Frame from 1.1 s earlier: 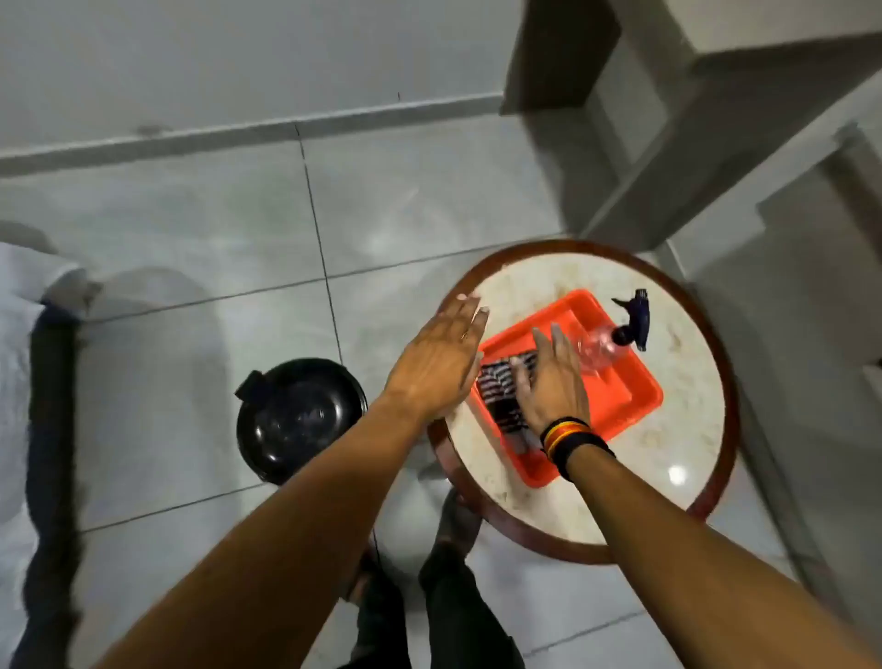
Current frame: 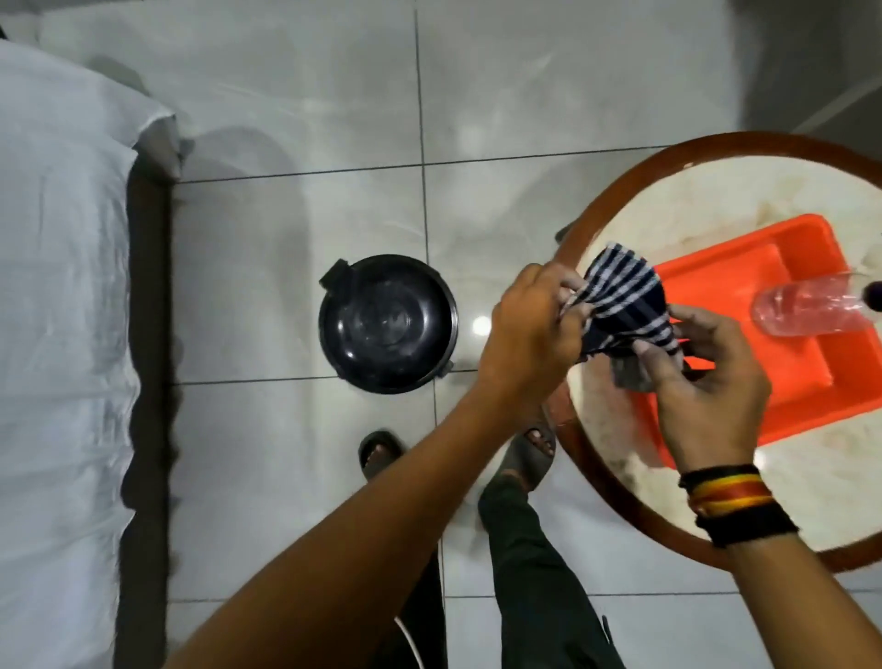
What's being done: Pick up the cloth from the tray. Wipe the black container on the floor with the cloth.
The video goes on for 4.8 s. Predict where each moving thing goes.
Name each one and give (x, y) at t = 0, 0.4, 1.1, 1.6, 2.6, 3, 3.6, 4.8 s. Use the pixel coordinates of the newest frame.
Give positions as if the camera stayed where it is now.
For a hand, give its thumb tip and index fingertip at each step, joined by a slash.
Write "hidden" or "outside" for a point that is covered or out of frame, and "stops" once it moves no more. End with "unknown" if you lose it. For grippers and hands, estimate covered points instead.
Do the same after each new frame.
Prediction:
black and white striped cloth: (623, 310) (404, 344) (409, 316) (377, 281) (342, 274) (393, 280) (405, 318) (371, 285)
left hand: (573, 305)/(572, 288) (382, 352)/(371, 342) (405, 370)/(344, 314) (406, 367)/(351, 310) (409, 371)/(352, 310) (410, 369)/(353, 309) (410, 363)/(351, 308) (380, 385)/(323, 318)
right hand: (645, 346)/(669, 313) (434, 345)/(433, 324) (392, 330)/(412, 291) (365, 302)/(358, 275) (326, 288)/(316, 270) (391, 296)/(387, 267) (398, 342)/(396, 311) (369, 301)/(351, 277)

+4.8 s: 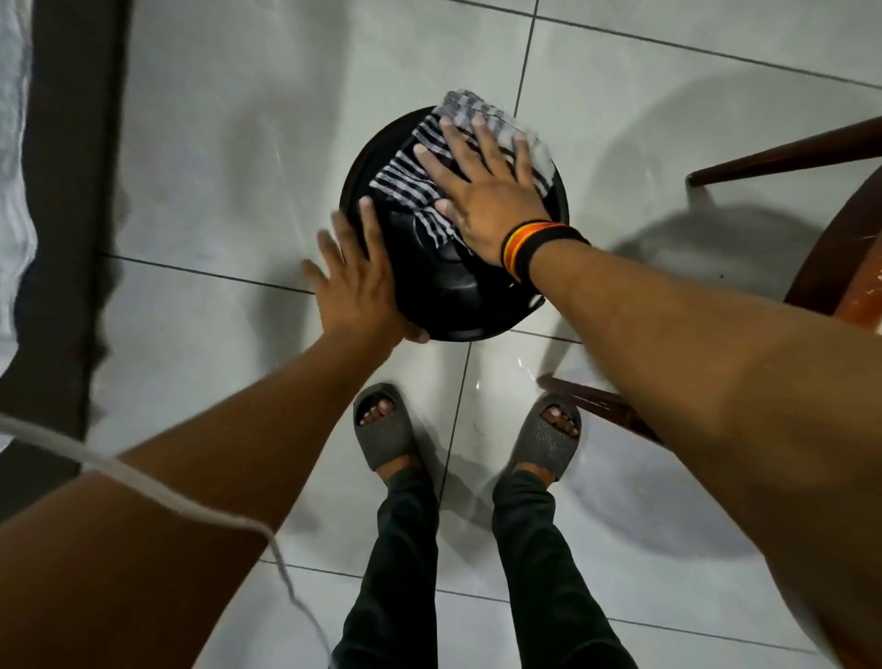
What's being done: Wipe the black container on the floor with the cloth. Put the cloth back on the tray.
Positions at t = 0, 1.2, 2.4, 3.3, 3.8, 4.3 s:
black and white striped cloth: (458, 166) (508, 206) (478, 288) (494, 280) outside outside
left hand: (433, 336)/(365, 202) (456, 333)/(398, 178) (450, 331)/(400, 178) (467, 86)/(522, 158) outside outside
right hand: (447, 194)/(426, 141) (500, 240)/(498, 188) (477, 335)/(464, 270) (619, 201)/(511, 216) outside outside

